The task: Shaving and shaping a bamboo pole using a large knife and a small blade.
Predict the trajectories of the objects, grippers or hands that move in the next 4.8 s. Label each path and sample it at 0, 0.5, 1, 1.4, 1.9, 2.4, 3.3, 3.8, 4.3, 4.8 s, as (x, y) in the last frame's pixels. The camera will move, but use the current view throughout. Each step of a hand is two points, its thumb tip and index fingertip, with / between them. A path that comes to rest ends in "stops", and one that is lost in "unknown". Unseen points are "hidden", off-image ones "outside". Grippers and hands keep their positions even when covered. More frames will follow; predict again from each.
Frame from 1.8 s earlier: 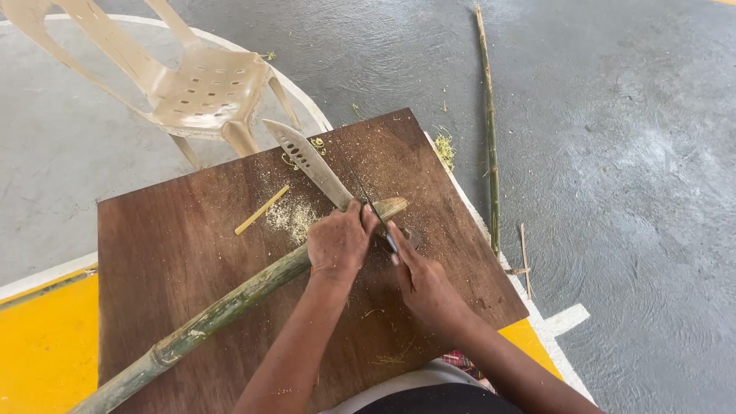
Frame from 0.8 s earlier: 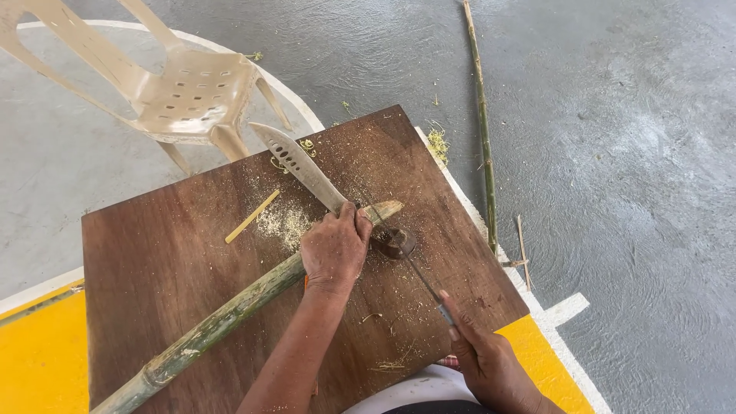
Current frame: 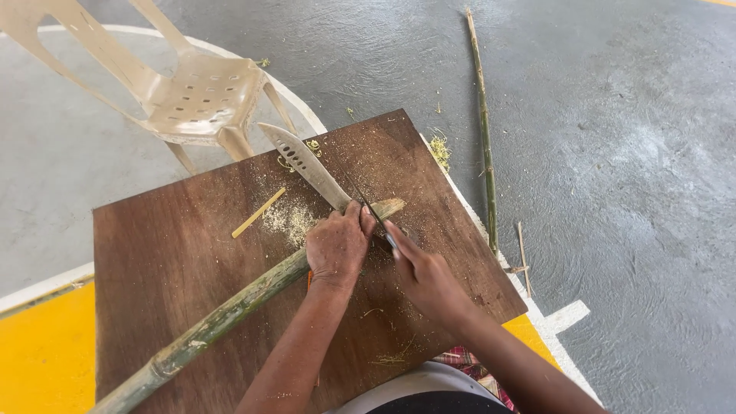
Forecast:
thick green bamboo pole: (244, 302) (244, 300) (247, 302) (244, 306) (240, 300) (227, 313) (223, 310) (230, 306) (228, 302) (227, 300)
thin hacksaw blade with blue grip: (377, 220) (391, 238) (392, 244) (404, 261) (392, 245) (366, 211) (403, 262) (408, 268) (393, 250) (380, 241)
left hand: (363, 209)/(349, 220) (365, 208)/(349, 221) (365, 212)/(350, 222) (368, 213)/(350, 225) (363, 209)/(348, 220) (362, 214)/(346, 217) (357, 207)/(342, 208) (360, 206)/(345, 213) (362, 208)/(346, 212) (353, 205)/(337, 207)
right hand: (400, 263)/(393, 228) (415, 285)/(407, 247) (413, 288)/(406, 249) (426, 301)/(416, 258) (415, 291)/(408, 250) (383, 245)/(378, 209) (429, 316)/(424, 271) (436, 327)/(430, 281) (418, 304)/(413, 262) (404, 286)/(396, 247)

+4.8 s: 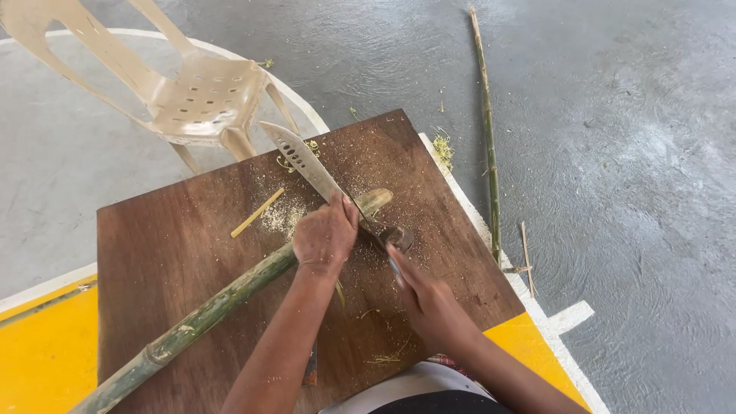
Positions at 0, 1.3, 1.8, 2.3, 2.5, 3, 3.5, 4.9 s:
thick green bamboo pole: (229, 298) (208, 308) (204, 315) (192, 318) (193, 317) (192, 319) (192, 323) (208, 320)
thin hacksaw blade with blue grip: (377, 238) (356, 177) (375, 213) (379, 248) (385, 256) (349, 221) (347, 219) (366, 255)
large knife with perforated blade: (324, 183) (278, 200) stops
left hand: (351, 204)/(336, 206) (329, 199)/(316, 209) (337, 207)/(323, 208) (333, 200)/(321, 204) (334, 200)/(321, 205) (335, 201)/(320, 210) (335, 202)/(321, 210) (335, 211)/(322, 209)
right hand: (401, 282)/(393, 244) (351, 243)/(355, 218) (404, 266)/(405, 218) (411, 304)/(405, 263) (414, 310)/(408, 265) (375, 267)/(367, 229) (375, 267)/(367, 228) (391, 296)/(383, 258)

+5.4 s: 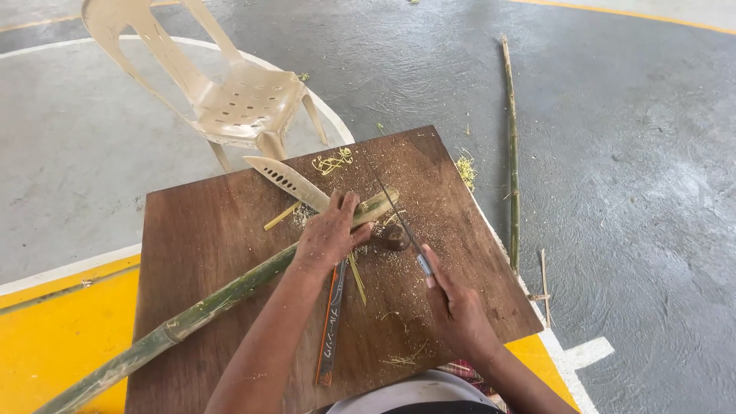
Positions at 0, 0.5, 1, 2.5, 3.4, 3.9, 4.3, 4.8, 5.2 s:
thick green bamboo pole: (220, 300) (204, 301) (208, 303) stops
thin hacksaw blade with blue grip: (403, 223) (399, 246) (405, 259) (404, 240) (400, 256) (396, 249) (384, 230) stops
left hand: (373, 225)/(352, 205) (374, 226)/(356, 210) (367, 210)/(354, 211) (373, 219)/(362, 219) (370, 216)/(362, 212) (371, 220)/(362, 211) (369, 216)/(360, 213) (364, 211)/(354, 216) (363, 208)/(354, 218)
right hand: (429, 282)/(430, 244) (423, 301)/(422, 261) (431, 313)/(427, 272) (432, 299)/(429, 255) (424, 312)/(418, 271) (423, 306)/(420, 261) (408, 282)/(404, 240) (405, 272)/(399, 234) (405, 273)/(400, 236)

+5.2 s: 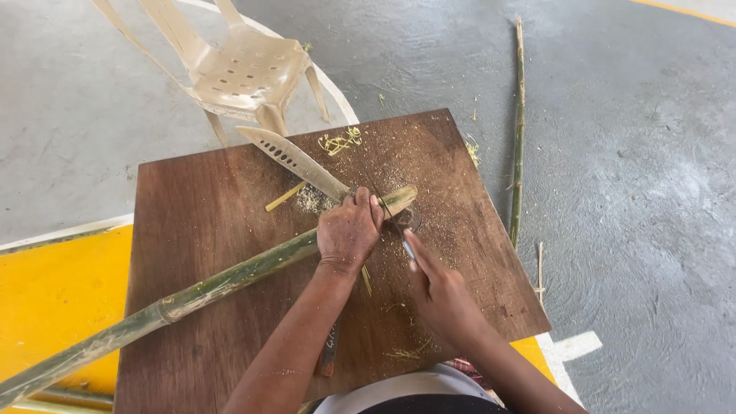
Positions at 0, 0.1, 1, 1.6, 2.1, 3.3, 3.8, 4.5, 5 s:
thin hacksaw blade with blue grip: (392, 221) (384, 207) (386, 217) (383, 211) (404, 226) (397, 233) (401, 238) (380, 207) (379, 199)
left hand: (373, 198)/(362, 207) (370, 197)/(359, 206) (367, 195)/(355, 208) (364, 192)/(353, 210) (374, 214)/(358, 204) (371, 195)/(357, 216) (371, 195)/(357, 217) (370, 198)/(355, 216) (374, 204)/(356, 214)
right hand: (413, 269)/(410, 230) (408, 262)/(405, 222) (408, 266)/(407, 222) (405, 260)/(400, 222) (429, 283)/(427, 247) (420, 283)/(412, 243) (423, 288)/(420, 248) (400, 250)/(398, 210) (400, 245)/(396, 203)

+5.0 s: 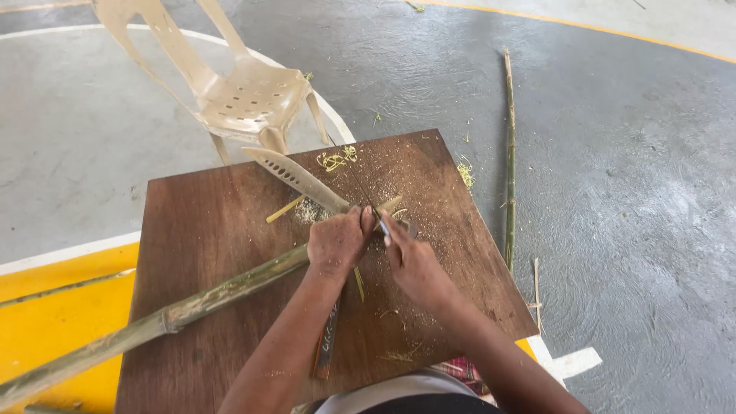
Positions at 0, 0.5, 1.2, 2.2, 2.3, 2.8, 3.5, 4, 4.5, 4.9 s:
thick green bamboo pole: (206, 302) (205, 296) (210, 296) (210, 299) (209, 302) (221, 299) (211, 295) (224, 304) stops
thin hacksaw blade with blue grip: (373, 207) (404, 248) (409, 274) (385, 234) (402, 258) (402, 259) (385, 233) (403, 237) (408, 243) (409, 252)
left hand: (368, 213)/(352, 224) (360, 201)/(350, 221) (361, 202)/(350, 219) (361, 202)/(352, 221) (360, 201)/(351, 220) (360, 203)/(349, 221) (356, 199)/(349, 225) (358, 202)/(351, 221) stops
right hand: (393, 250)/(389, 211) (432, 308)/(429, 271) (437, 333)/(432, 291) (405, 283)/(401, 245) (421, 307)/(416, 267) (424, 307)/(417, 267) (408, 287)/(404, 249) (425, 286)/(423, 241) (441, 302)/(440, 261) (442, 309)/(439, 272)

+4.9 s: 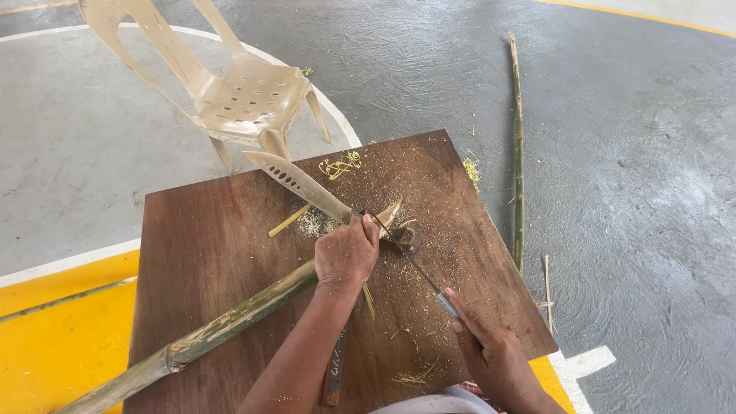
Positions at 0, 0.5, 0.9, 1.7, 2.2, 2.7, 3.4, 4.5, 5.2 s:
thick green bamboo pole: (225, 325) (216, 330) (214, 329) (222, 324) (219, 327) (212, 330) (212, 327) (211, 336) (210, 334)
thin hacksaw blade with blue grip: (417, 267) (377, 221) (395, 245) (392, 250) (386, 241) (385, 239) (408, 267) (378, 224) (417, 272)
left hand: (365, 216)/(357, 233) (366, 216)/(358, 236) (365, 217)/(359, 239) (362, 216)/(357, 243) (363, 216)/(358, 242) (362, 217)/(357, 242) (358, 212)/(353, 240) (379, 255)/(350, 227) (373, 228)/(353, 230)
right hand: (454, 329)/(450, 288) (406, 270)/(398, 234) (423, 300)/(417, 260) (419, 303)/(412, 259) (413, 294)/(407, 249) (412, 291)/(405, 249) (440, 326)/(431, 278) (413, 274)/(408, 243) (457, 333)/(449, 292)

